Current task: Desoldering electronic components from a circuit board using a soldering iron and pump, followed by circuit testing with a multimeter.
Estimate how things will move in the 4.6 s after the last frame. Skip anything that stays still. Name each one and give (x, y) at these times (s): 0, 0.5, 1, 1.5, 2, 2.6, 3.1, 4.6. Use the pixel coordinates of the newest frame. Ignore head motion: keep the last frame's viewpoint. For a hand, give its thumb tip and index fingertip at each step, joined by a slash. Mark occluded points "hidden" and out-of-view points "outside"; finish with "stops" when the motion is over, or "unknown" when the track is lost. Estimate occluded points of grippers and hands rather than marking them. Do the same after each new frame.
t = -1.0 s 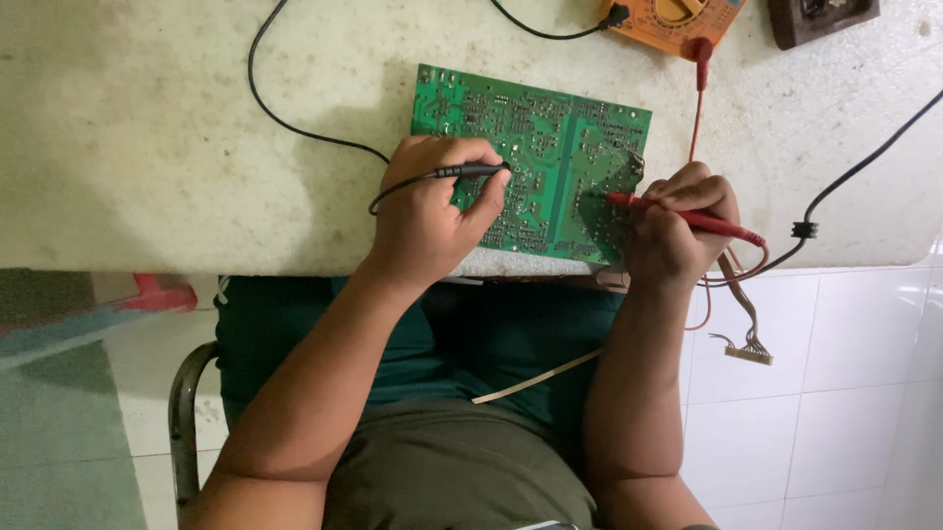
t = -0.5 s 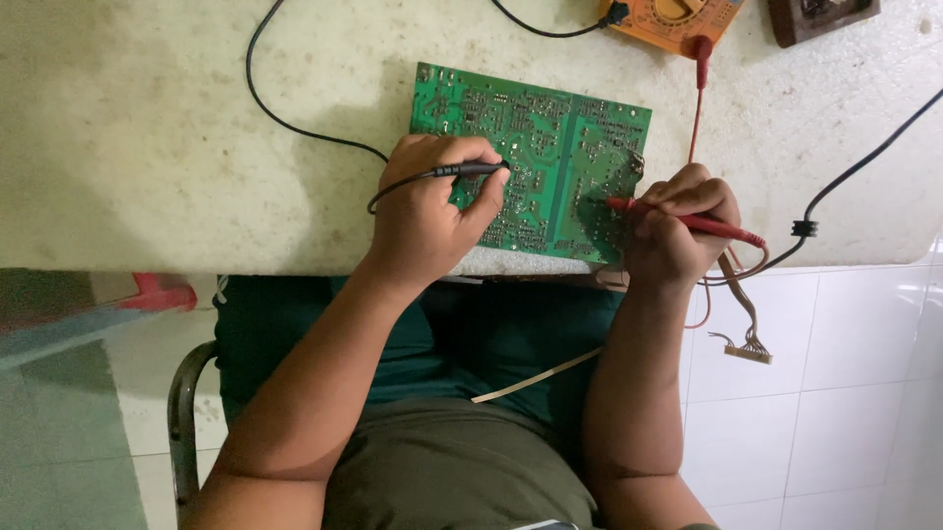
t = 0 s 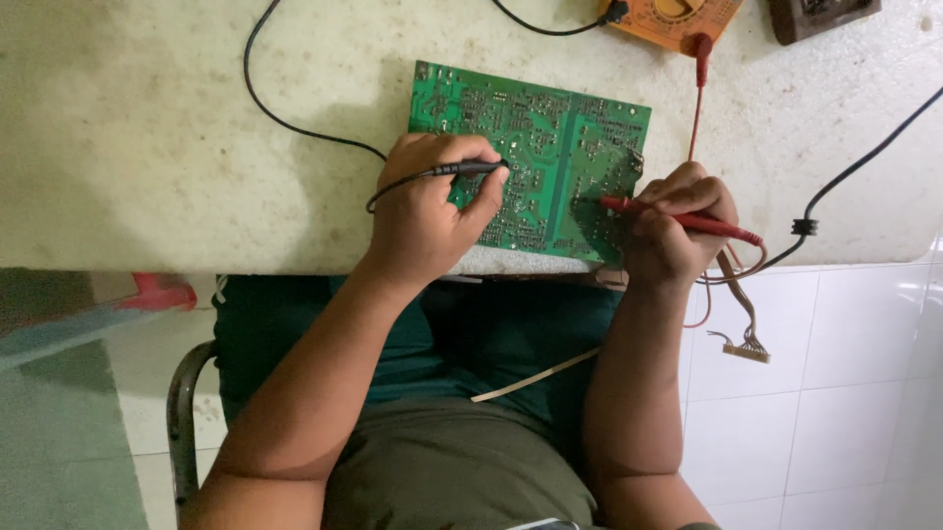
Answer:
black multimeter probe: (470, 168) (470, 166) (470, 167) (488, 188) stops
red multimeter probe: (679, 218) (688, 224) (684, 223) (684, 221) (685, 220) (685, 219) (701, 213) (701, 230)
left hand: (505, 168)/(496, 157) (506, 169)/(497, 159) (506, 170)/(497, 161) (512, 185)/(511, 174) (517, 187)/(514, 174) stops
right hand: (640, 208)/(671, 218) (647, 213)/(675, 223) (641, 212)/(668, 221) (638, 210)/(668, 218) (643, 208)/(671, 217) (640, 210)/(672, 219) (665, 193)/(694, 198) (657, 214)/(687, 224)

